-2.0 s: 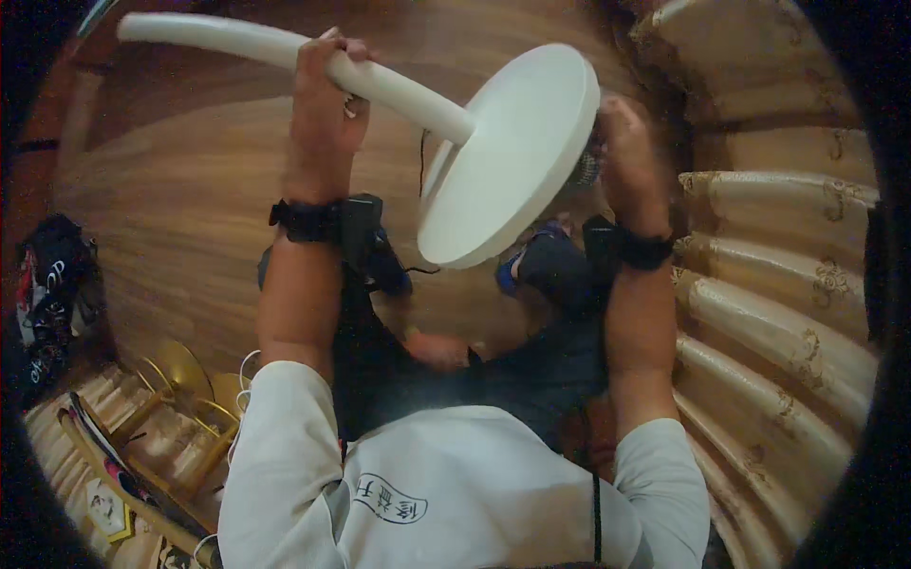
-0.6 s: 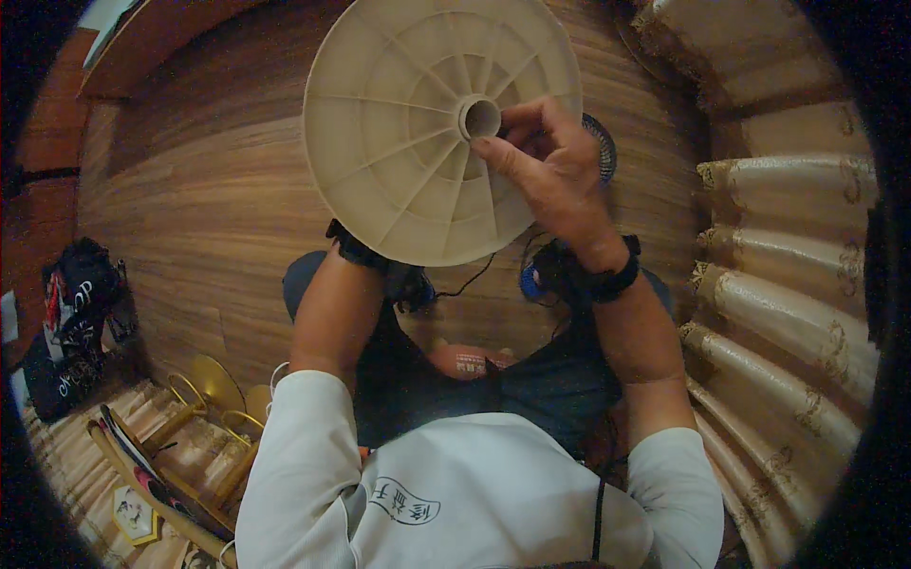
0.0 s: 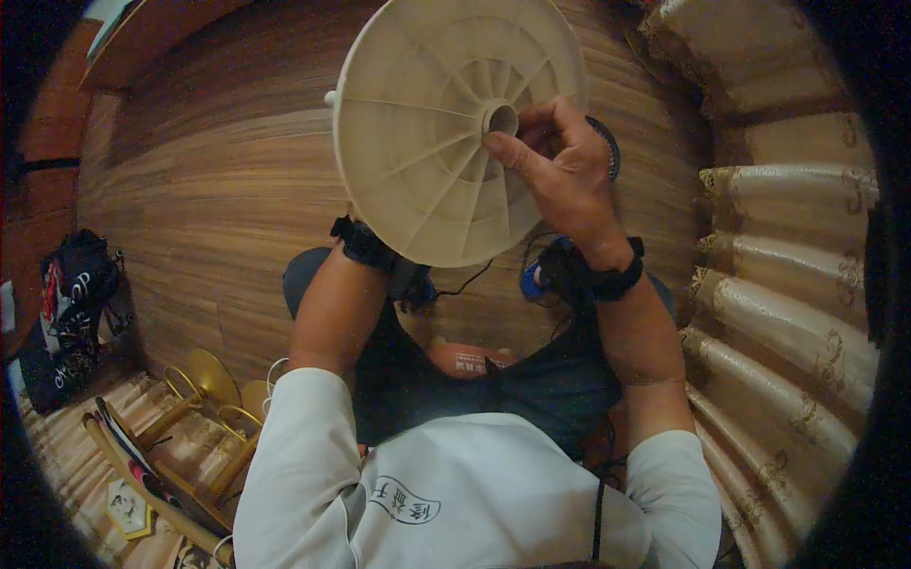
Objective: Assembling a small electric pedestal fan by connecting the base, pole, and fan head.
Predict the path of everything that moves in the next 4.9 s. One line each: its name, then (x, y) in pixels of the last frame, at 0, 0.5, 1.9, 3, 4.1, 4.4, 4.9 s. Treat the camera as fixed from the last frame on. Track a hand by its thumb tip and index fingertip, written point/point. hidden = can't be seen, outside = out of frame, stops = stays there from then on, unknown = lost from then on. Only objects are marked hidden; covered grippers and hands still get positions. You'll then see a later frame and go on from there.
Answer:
white fan pole: (330, 98) (335, 87) (242, 93) (312, 81) (316, 84) (335, 49) (350, 6)
round white fan base: (458, 121) (505, 126) (430, 134) (445, 153) (457, 159) (471, 162) (431, 148)
left hand: (401, 84)/(430, 99) (371, 62)/(398, 74) (283, 62)/(291, 76) (347, 55)/(334, 62) (347, 54)/(354, 68) (393, 55)/(398, 83) (415, 68)/(402, 82)
right hand: (489, 143)/(515, 131) (509, 140)/(515, 121) (428, 220)/(434, 213) (534, 128)/(530, 140) (542, 115)/(530, 127) (551, 126)/(546, 145) (538, 143)/(551, 125)

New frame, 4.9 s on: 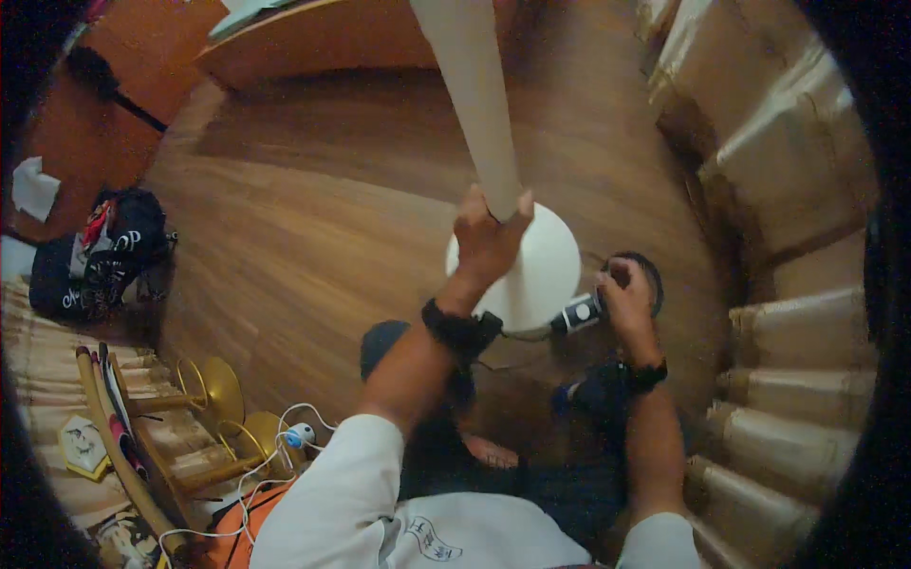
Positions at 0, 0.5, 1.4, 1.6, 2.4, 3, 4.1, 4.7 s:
white fan pole: (487, 128) (418, 169) (392, 181) (418, 170) (420, 166) (430, 136) (425, 163) (415, 168)
round white fan base: (521, 266) (557, 263) (573, 254) (584, 269) (614, 222) (578, 243) (592, 235) (583, 231)
left hand: (525, 198)/(511, 206) (479, 173)/(478, 178) (408, 159)/(417, 167) (455, 168)/(457, 169) (520, 178)/(514, 179) (536, 188)/(526, 191) (505, 169)/(508, 181) (504, 176)/(502, 184)
right hand: (598, 277)/(610, 263) (610, 264)/(631, 259) (602, 282)/(598, 258) (616, 259)/(608, 266) (598, 285)/(601, 262) (613, 258)/(604, 253) (568, 317)/(570, 282) (593, 283)/(586, 275)

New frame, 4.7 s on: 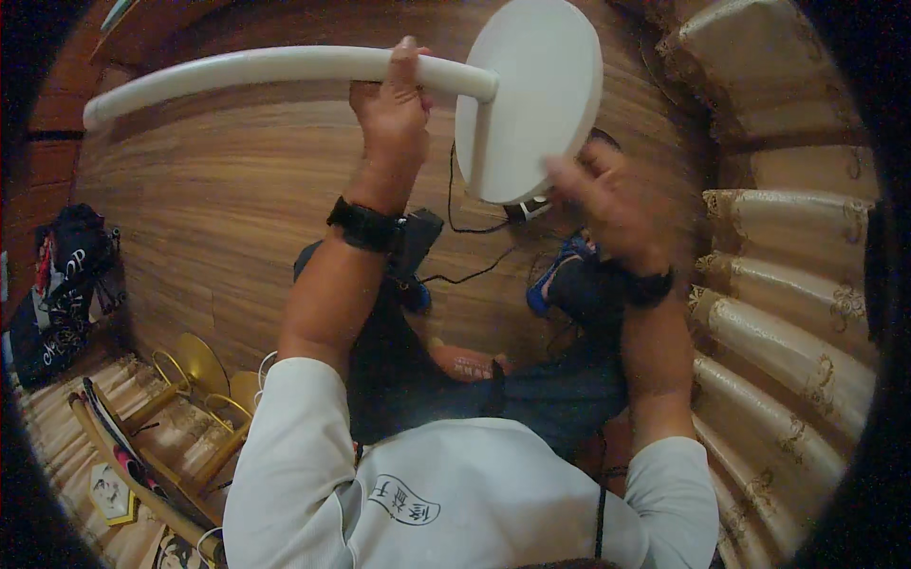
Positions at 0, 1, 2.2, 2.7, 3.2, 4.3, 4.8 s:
white fan pole: (299, 63) (281, 59) (341, 76) hidden hidden (433, 66) (381, 47)
round white fan base: (528, 97) (522, 87) (476, 83) (437, 94) (444, 107) (562, 211) (567, 180)
left hand: (413, 45)/(414, 56) (403, 35)/(409, 39) (386, 42)/(409, 58) (385, 64)/(407, 83) (389, 64)/(410, 87) (458, 52)/(479, 87) (415, 31)/(437, 52)
right hand: (550, 160)/(539, 151) (512, 209)/(505, 178) (509, 180)/(508, 166) (562, 151)/(556, 131) (568, 131)/(579, 119) (632, 101)/(620, 95) (540, 173)/(517, 183)

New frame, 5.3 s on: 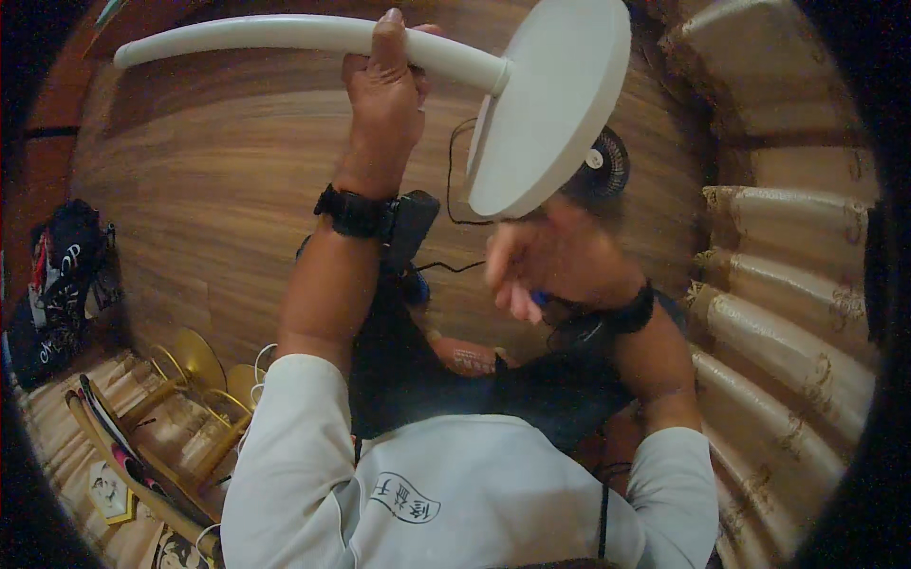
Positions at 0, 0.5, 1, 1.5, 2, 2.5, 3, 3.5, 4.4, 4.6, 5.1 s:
white fan pole: (320, 33) (401, 32) (383, 29) (311, 36) (325, 34) (422, 47) (402, 40) (455, 58) (469, 71) (465, 64) (322, 14)
round white fan base: (548, 100) (547, 156) (516, 116) (538, 83) (547, 101) (552, 179) (544, 144) (556, 199) (520, 121) (523, 125) (514, 126)
left hand: (396, 15)/(422, 35) (456, 42)/(459, 45) (426, 23)/(458, 49) (379, 18)/(403, 30) (411, 18)/(423, 39) (474, 50)/(484, 77) (465, 40)/(468, 64) (512, 72)/(504, 82) (494, 55)/(494, 58) (498, 62)/(494, 67) (436, 35)/(430, 53)
right hand: (554, 185)/(491, 272) (759, 139)/(692, 81) (622, 107)/(562, 120) (571, 165)/(478, 231) (565, 186)/(545, 174) (653, 113)/(625, 101) (620, 128)/(650, 88) (623, 128)/(616, 106) (590, 115)/(574, 111) (593, 117)/(577, 119) (585, 126)/(597, 123)

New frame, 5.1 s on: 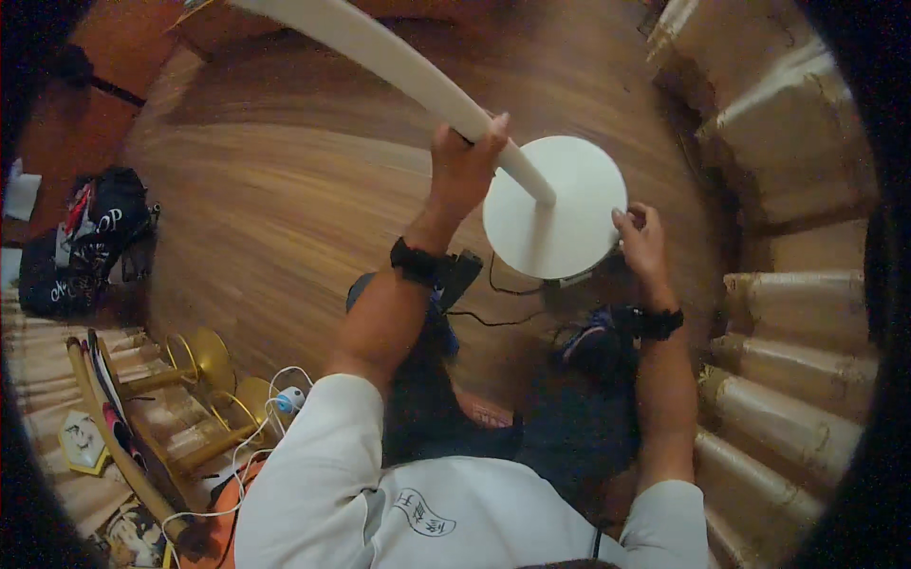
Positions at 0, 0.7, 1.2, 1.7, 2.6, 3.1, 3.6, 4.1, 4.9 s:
white fan pole: (420, 83) (446, 117) (431, 174) (420, 183) (430, 172) (428, 171) (426, 193) (494, 209) (542, 205)
round white fan base: (555, 206) (470, 220) (448, 222) (440, 227) (485, 255) stops
black and white fan head: (598, 265) (598, 265) (598, 265) (598, 265) (602, 243) (599, 240) (602, 198) (674, 115) (607, 135)
left hand: (509, 121)/(500, 134) (475, 151)/(453, 141) (451, 148)/(430, 136) (426, 142)/(401, 131) (421, 145)/(403, 141) (427, 149)/(409, 149) (429, 155)/(411, 154) (523, 208)/(504, 188) (563, 222)/(561, 187)
right hand: (617, 210)/(628, 207) (588, 240)/(598, 229) (593, 256)/(602, 252) (582, 264)/(591, 263) (568, 255)/(581, 271) (579, 253)/(578, 265) (613, 216)/(613, 206) (671, 146)/(669, 132) (589, 165)/(625, 135)

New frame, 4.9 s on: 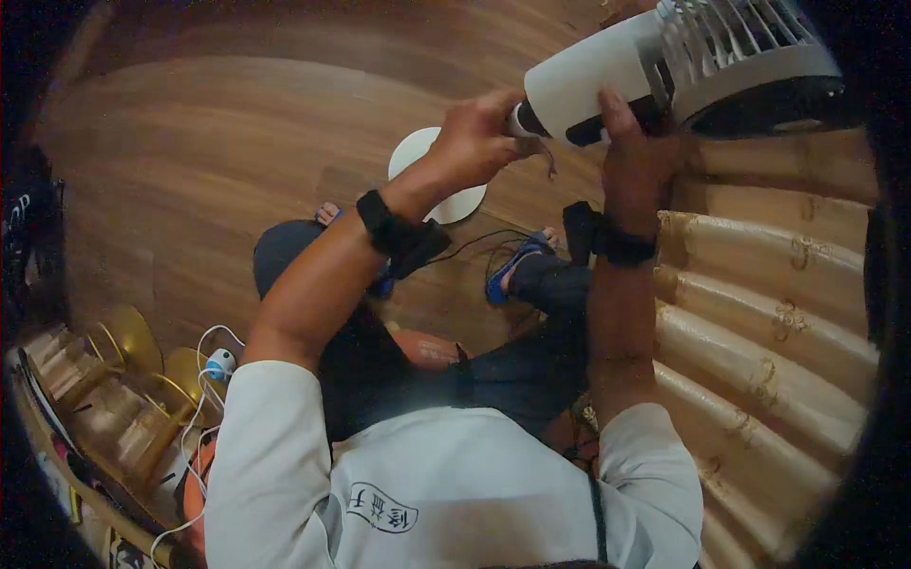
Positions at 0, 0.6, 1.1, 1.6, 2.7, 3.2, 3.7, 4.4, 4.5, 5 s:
black and white fan head: (683, 71) (680, 64) (673, 63) (647, 62) (654, 50) (673, 83) (672, 74) (696, 80) (692, 81) (672, 47)
left hand: (535, 144)/(534, 109) (536, 145)/(535, 110) (524, 147)/(530, 112) (526, 148)/(529, 118) (524, 148)/(519, 118) (527, 138)/(507, 118) (523, 150)/(516, 114) (537, 133)/(519, 122) (538, 136)/(521, 121) (530, 141)/(523, 111)
right hand: (597, 90)/(630, 71) (556, 106)/(600, 67) (572, 103)/(616, 94) (548, 98)/(594, 84) (555, 90)/(613, 61) (521, 87)/(579, 58) (530, 84)/(589, 52) (516, 83)/(563, 61) (521, 85)/(565, 62) (579, 109)/(596, 75)

